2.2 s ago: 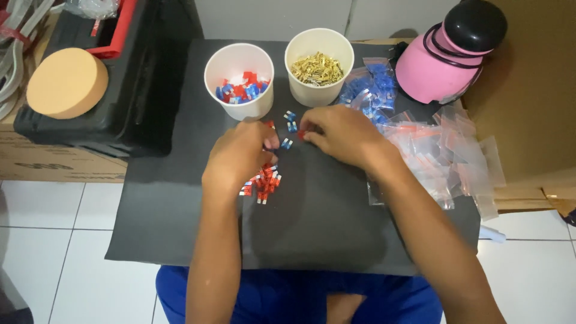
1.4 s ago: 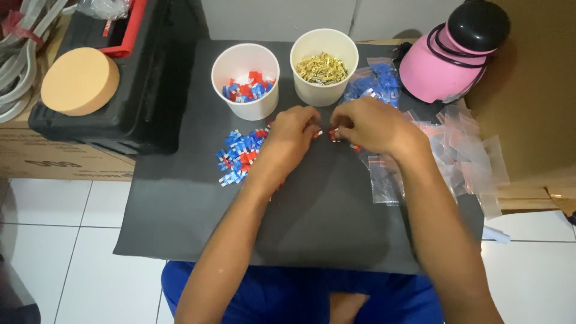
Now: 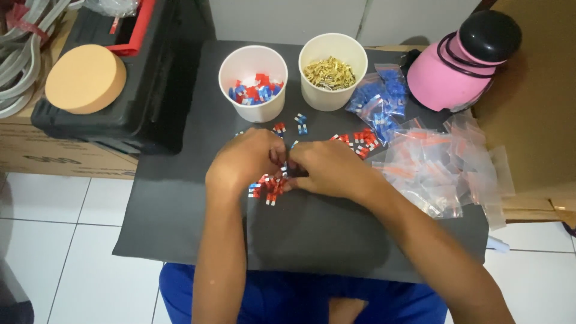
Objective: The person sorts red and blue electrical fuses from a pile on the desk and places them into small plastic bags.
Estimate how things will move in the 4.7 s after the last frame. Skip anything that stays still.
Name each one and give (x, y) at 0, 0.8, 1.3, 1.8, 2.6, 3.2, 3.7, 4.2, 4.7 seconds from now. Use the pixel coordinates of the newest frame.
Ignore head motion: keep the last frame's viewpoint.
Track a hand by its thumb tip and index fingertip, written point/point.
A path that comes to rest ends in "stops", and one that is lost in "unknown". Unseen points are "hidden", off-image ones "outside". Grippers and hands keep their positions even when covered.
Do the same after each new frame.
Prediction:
blue blade fuse: hidden (324, 149) (339, 149) (339, 149) (339, 149) (305, 154) (293, 175) stops
blue blade fuse: hidden hidden hidden hidden hidden (310, 138) (308, 136) (298, 160) hidden
left hand: (272, 176)/(280, 170) (314, 141)/(322, 138) (328, 137)/(331, 135) (331, 133)/(331, 134) (316, 131)/(321, 133) (307, 124)/(315, 127) (304, 119)/(314, 118) (306, 118)/(315, 119) (328, 142)/(337, 138)
right hand: (290, 188)/(296, 171) (345, 144)/(344, 144) (354, 137)/(351, 136) (358, 141)/(352, 134) (344, 160)/(338, 155) (326, 160)/(322, 158) (330, 149)/(328, 149) (324, 151)/(315, 152) (382, 127)/(373, 122)

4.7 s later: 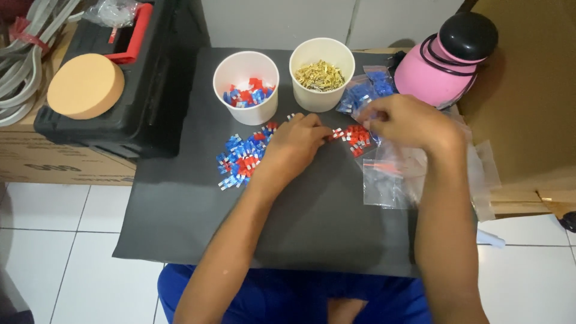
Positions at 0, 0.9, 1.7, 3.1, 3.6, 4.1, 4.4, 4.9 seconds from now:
small clear zip bag: (367, 121) (362, 139) (328, 120) (315, 136) (323, 122) (321, 121) (321, 120) (318, 127)
left hand: (320, 142)/(329, 137) (339, 158)/(352, 134) (318, 112)/(305, 67) (326, 133)/(318, 107) (320, 115)/(320, 111) (316, 113)/(325, 111) (315, 109)/(326, 106) (319, 111)/(329, 107)
right hand: (370, 125)/(362, 121) (378, 129)/(372, 129) (342, 131)/(339, 130) (331, 128)/(326, 121) (336, 116)/(335, 113) (332, 117)/(325, 115) (331, 117)/(324, 115) (329, 124)/(326, 122)

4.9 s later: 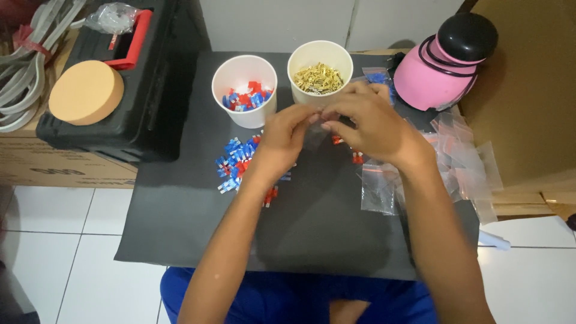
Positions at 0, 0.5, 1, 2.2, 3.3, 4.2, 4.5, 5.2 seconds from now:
red blade fuse: hidden hidden hidden (341, 136) (342, 116) (327, 114) (325, 117) (326, 127)
left hand: (316, 113)/(326, 109) (321, 115)/(328, 106) (324, 124)/(327, 107) (333, 151)/(332, 115) stops
right hand: (327, 126)/(324, 125) (324, 126)/(329, 126) (332, 135)/(327, 133) (350, 139)/(340, 133) (350, 118)/(340, 109) (336, 119)/(324, 111) (335, 121)/(322, 112) (341, 124)/(323, 122)

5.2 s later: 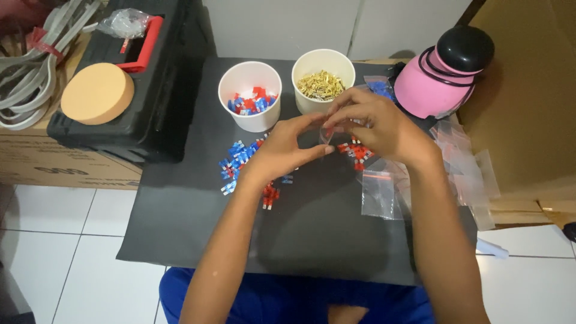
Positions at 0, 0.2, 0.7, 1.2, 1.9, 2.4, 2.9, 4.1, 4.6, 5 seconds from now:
red blade fuse: (343, 148) (343, 148) (343, 148) (343, 143) (330, 116) (322, 126) hidden hidden hidden hidden
red blade fuse: hidden hidden hidden hidden (354, 139) (354, 139) (354, 139) (333, 113) (326, 118) hidden
right hand: (343, 129)/(325, 127) (340, 117)/(326, 109) (351, 144)/(343, 141) (348, 150)/(342, 145) (334, 118)/(326, 110) (331, 118)/(320, 116) (353, 135)/(348, 128) (340, 109)/(334, 101) (332, 115)/(325, 112) (339, 109)/(332, 103)

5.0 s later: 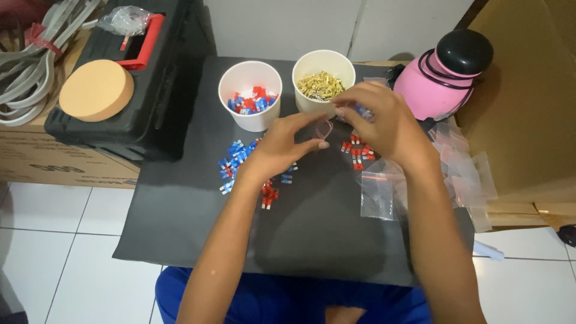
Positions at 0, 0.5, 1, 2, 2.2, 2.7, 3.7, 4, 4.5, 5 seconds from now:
red blade fuse: (347, 147) (347, 147) (345, 149) (341, 153) (344, 146) (348, 109) (329, 111) (327, 117) (324, 126) hidden
right hand: (340, 110)/(333, 103) (356, 154)/(349, 145) (357, 149)/(351, 145) (346, 156)/(342, 151) (349, 147)/(343, 144) (347, 121)/(341, 113) (333, 110)/(327, 108) (331, 113)/(323, 112) (330, 116)/(323, 110) (349, 127)/(342, 121)

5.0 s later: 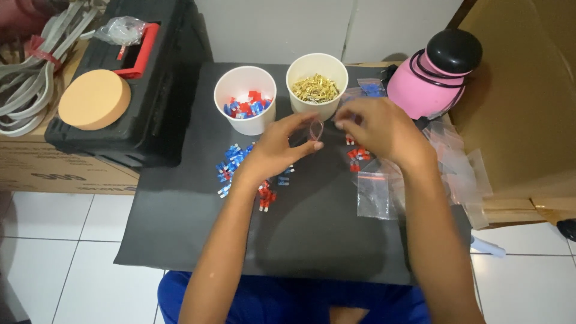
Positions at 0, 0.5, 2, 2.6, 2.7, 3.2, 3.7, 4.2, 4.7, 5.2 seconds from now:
red blade fuse: (353, 154) (353, 154) (344, 151) (337, 102) (332, 106) (320, 117) (315, 127) hidden hidden hidden
right hand: (343, 127)/(336, 122) (355, 159)/(350, 152) (349, 148)/(345, 149) (341, 106)/(335, 102) (336, 109)/(331, 105) (325, 117)/(315, 113) (318, 121)/(310, 120) (334, 117)/(328, 110) (353, 146)/(347, 135) (353, 147)/(350, 142)

